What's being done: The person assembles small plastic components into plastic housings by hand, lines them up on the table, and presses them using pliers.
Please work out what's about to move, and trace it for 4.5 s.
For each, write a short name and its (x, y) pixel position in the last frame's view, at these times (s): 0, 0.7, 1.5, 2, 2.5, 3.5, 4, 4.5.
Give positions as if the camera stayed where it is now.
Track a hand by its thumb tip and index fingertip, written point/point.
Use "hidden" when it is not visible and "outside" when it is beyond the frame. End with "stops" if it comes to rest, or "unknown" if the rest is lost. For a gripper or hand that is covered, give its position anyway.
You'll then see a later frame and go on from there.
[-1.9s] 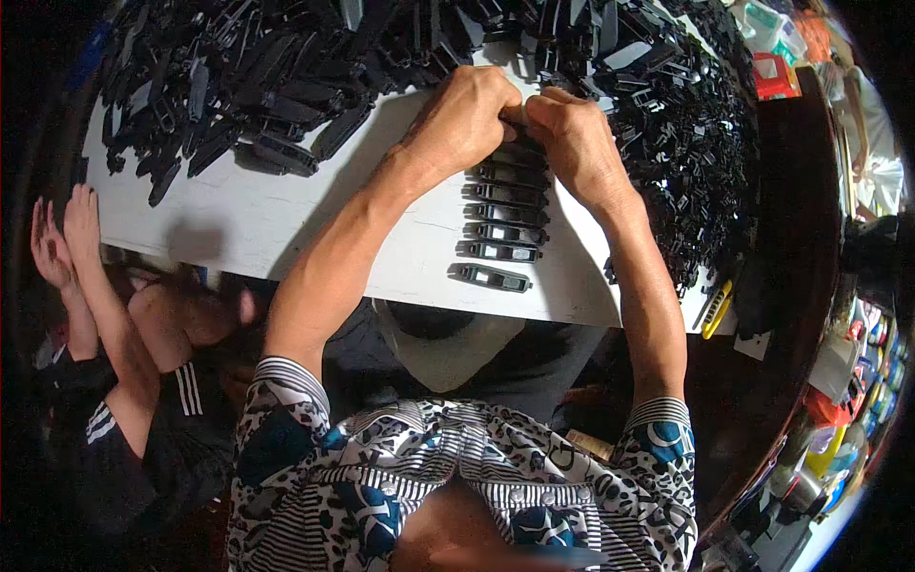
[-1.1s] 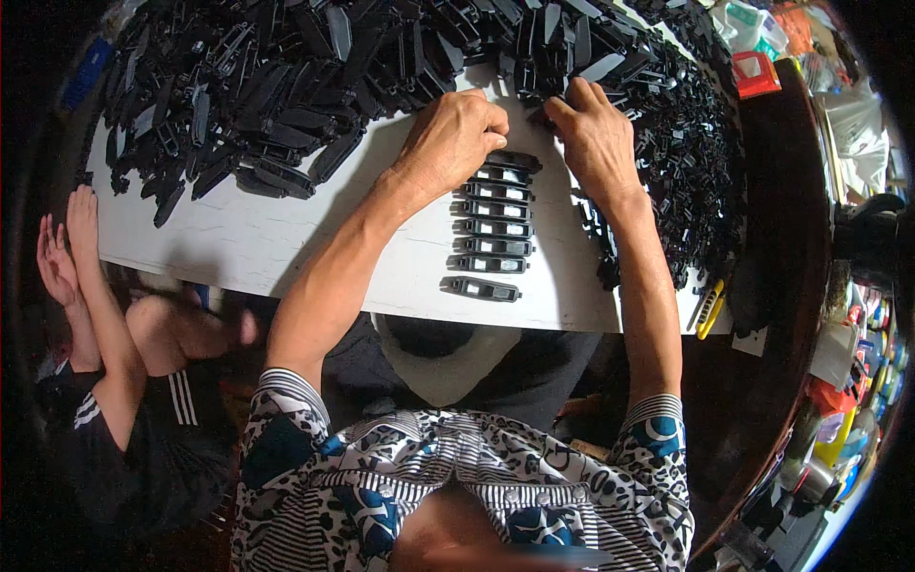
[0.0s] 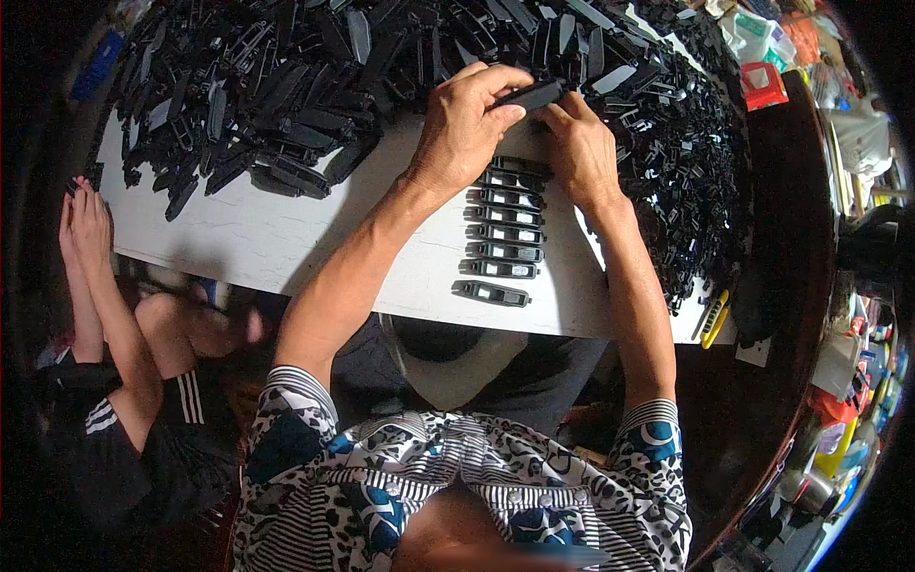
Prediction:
black plastic housing: (520, 166) (520, 166) (520, 166) (520, 166) (520, 166) (499, 153) (511, 172) (511, 172)
black plastic housing: (526, 97) (516, 122) (515, 135) (509, 133) (511, 139) (497, 141) (507, 148) (514, 159)
left hand: (514, 107)/(525, 88) (507, 132)/(515, 118) (498, 136)/(506, 123) (494, 135)/(505, 122) (491, 135)/(500, 123) (448, 151)/(476, 130) (491, 262)/(478, 182) (515, 284)/(497, 192)
right hand: (548, 132)/(546, 117) (559, 136)/(558, 122) (538, 141)/(534, 128) (535, 140)/(531, 133) (528, 130)/(523, 126) (526, 131)/(509, 122) (546, 146)/(530, 129) (578, 187)/(583, 155)

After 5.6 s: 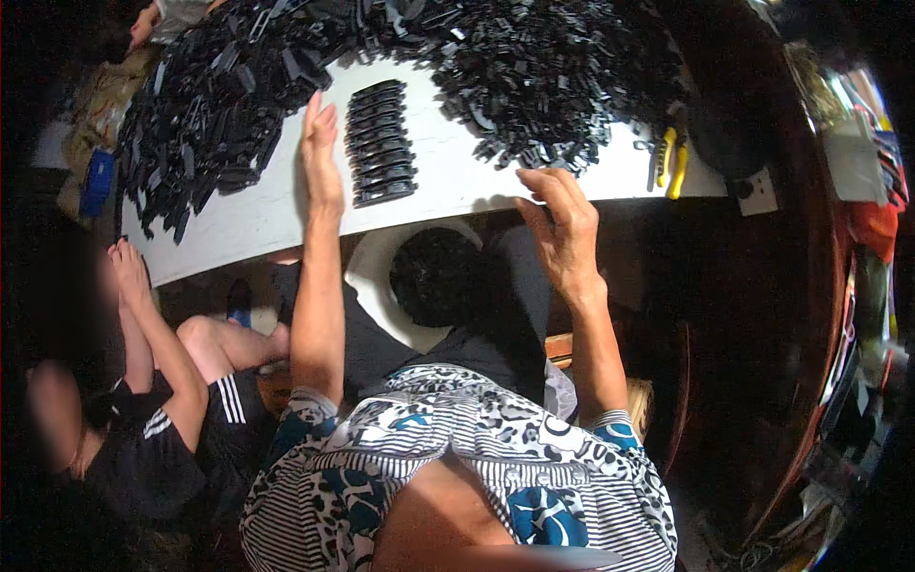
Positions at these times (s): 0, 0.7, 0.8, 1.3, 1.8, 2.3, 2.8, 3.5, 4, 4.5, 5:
handful of small black plastic parts: hidden hidden hidden hidden hidden (641, 16) (631, 32) (448, 282) (442, 283) (448, 291) (435, 296)
left hand: (311, 121)/(318, 96) (433, 277)/(446, 268) (441, 280)/(453, 272) (453, 294)/(465, 283) (470, 294)/(482, 285) (470, 300)/(481, 292) (495, 188)/(548, 195) (441, 243)/(449, 254) (433, 252)/(445, 251) (447, 254)/(460, 275) (441, 257)/(449, 281)
right hand: (525, 205)/(526, 177) (676, 129)/(677, 108) (673, 109)/(675, 90) (647, 35)/(665, 31) (628, 38)/(641, 31) (631, 21)/(639, 12) (613, 35)/(613, 26) (446, 283)/(433, 269) (450, 279)/(435, 274) (459, 267)/(461, 266) (457, 269)/(452, 263)

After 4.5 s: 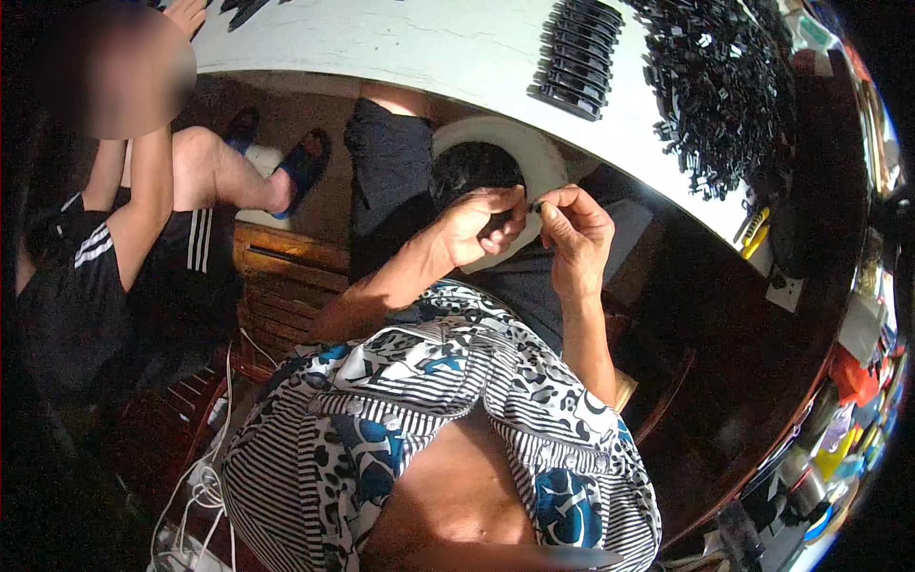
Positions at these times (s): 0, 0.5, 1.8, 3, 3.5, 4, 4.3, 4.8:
handful of small black plastic parts: (496, 223) (494, 224) hidden hidden hidden hidden (477, 182) (496, 167)
left hand: (514, 186)/(517, 213) (522, 186)/(517, 215) (534, 157)/(532, 125) (523, 150)/(535, 131) (519, 157)/(533, 132) (522, 149)/(536, 121) (515, 120)/(528, 138) (507, 91)/(546, 128)
right hand: (539, 206)/(539, 207) (534, 207)/(536, 199) (570, 147)/(580, 154) (568, 154)/(581, 153) (569, 157)/(587, 165) (571, 148)/(583, 152) (571, 167)/(580, 165) (514, 159)/(513, 135)

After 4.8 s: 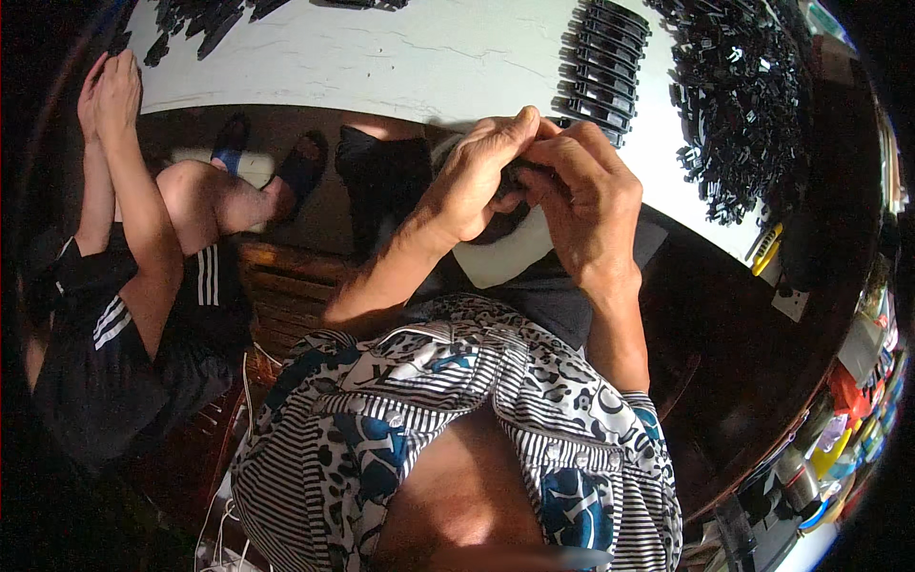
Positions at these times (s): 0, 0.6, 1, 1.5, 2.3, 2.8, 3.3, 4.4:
handful of small black plastic parts: (510, 180) (519, 205) (517, 213) hidden hidden hidden hidden (517, 168)
left hand: (525, 105)/(561, 140) (552, 150)/(561, 172) (555, 168)/(551, 195) (567, 188)/(541, 204) (552, 136)/(548, 125) (551, 142)/(560, 116) (545, 141)/(559, 115) (525, 86)/(573, 134)
right hand: (529, 173)/(530, 151) (574, 169)/(577, 169) (552, 191)/(565, 169) (554, 183)/(560, 188) (591, 139)/(598, 144) (588, 138)/(596, 146) (585, 140)/(600, 146) (543, 178)/(548, 152)

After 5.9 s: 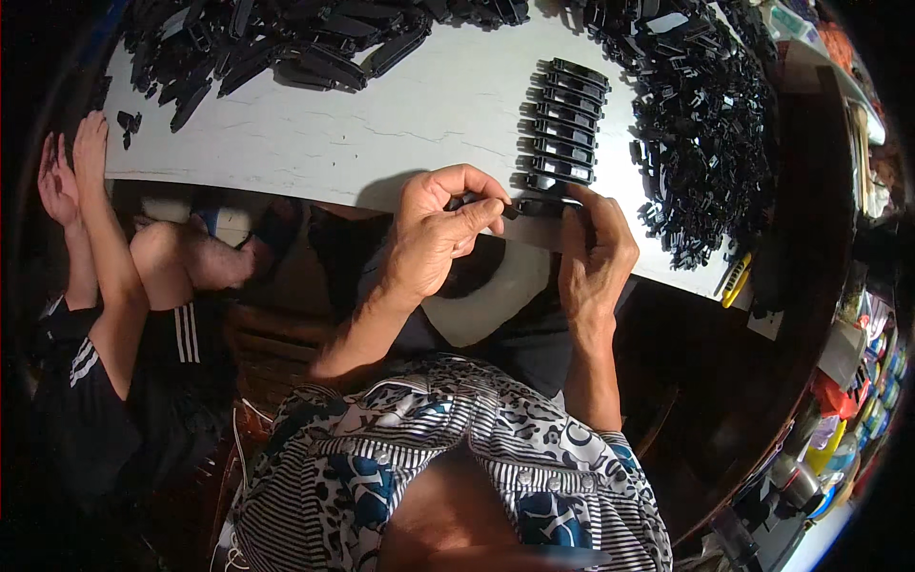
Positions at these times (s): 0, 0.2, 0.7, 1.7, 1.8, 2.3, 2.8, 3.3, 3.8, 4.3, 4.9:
black plastic housing: (559, 169) (559, 169) (559, 169) (545, 170) (544, 171) (544, 168) (541, 166) hidden hidden hidden hidden
handful of small black plastic parts: (460, 203) (460, 206) (470, 195) hidden hidden hidden hidden (490, 198) (489, 228) (493, 243) hidden
left hand: (501, 202)/(503, 201) (503, 205)/(503, 200) (515, 197)/(515, 194) (520, 173)/(530, 149) (520, 175)/(531, 151) (511, 171)/(531, 146) (525, 163)/(528, 150) (488, 116)/(541, 153) (524, 178)/(531, 203) (519, 194)/(535, 207) (542, 176)/(520, 199)
right hand: (573, 213)/(576, 191) (581, 216)/(583, 193) (535, 222)/(544, 220) (556, 167)/(566, 177) (557, 169)/(566, 179) (556, 170)/(566, 179) (556, 171)/(573, 176) (534, 202)/(542, 192) (530, 207)/(538, 194) (522, 214)/(537, 196) (533, 201)/(545, 188)

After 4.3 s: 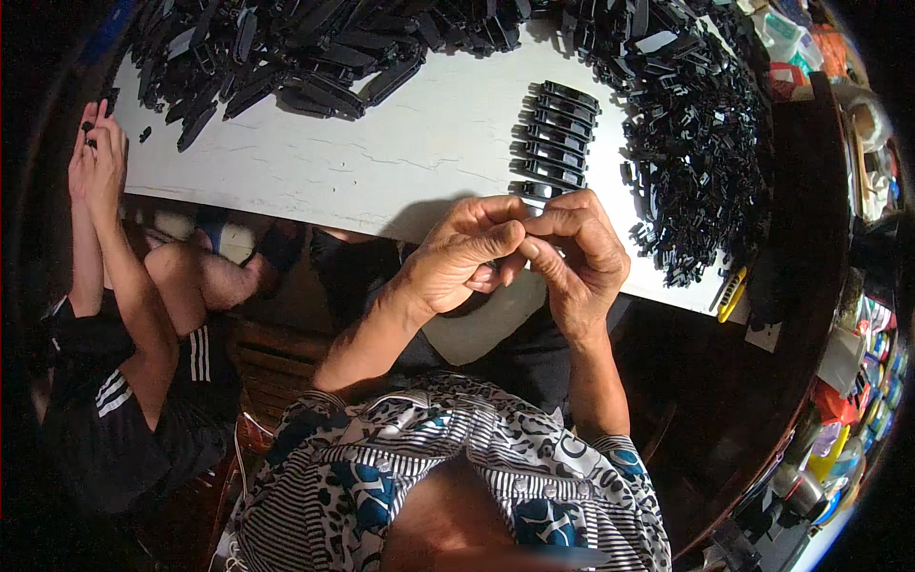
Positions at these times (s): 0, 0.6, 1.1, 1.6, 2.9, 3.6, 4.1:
black plastic housing: (543, 190) (543, 190) (543, 190) (533, 170) (536, 173) hidden hidden
handful of small black plastic parts: (489, 266) hidden hidden hidden hidden (483, 216) (490, 222)
left hand: (513, 221)/(529, 232) (534, 204)/(514, 225) (524, 169)/(520, 166) (521, 177)/(520, 160) (514, 164)/(520, 152) (493, 141)/(535, 179) (494, 156)/(531, 190)
right hand: (516, 239)/(530, 222) (527, 227)/(538, 214) (562, 179)/(566, 185) (552, 174)/(558, 177) (553, 177)/(565, 178) (495, 228)/(498, 206) (497, 244)/(506, 226)

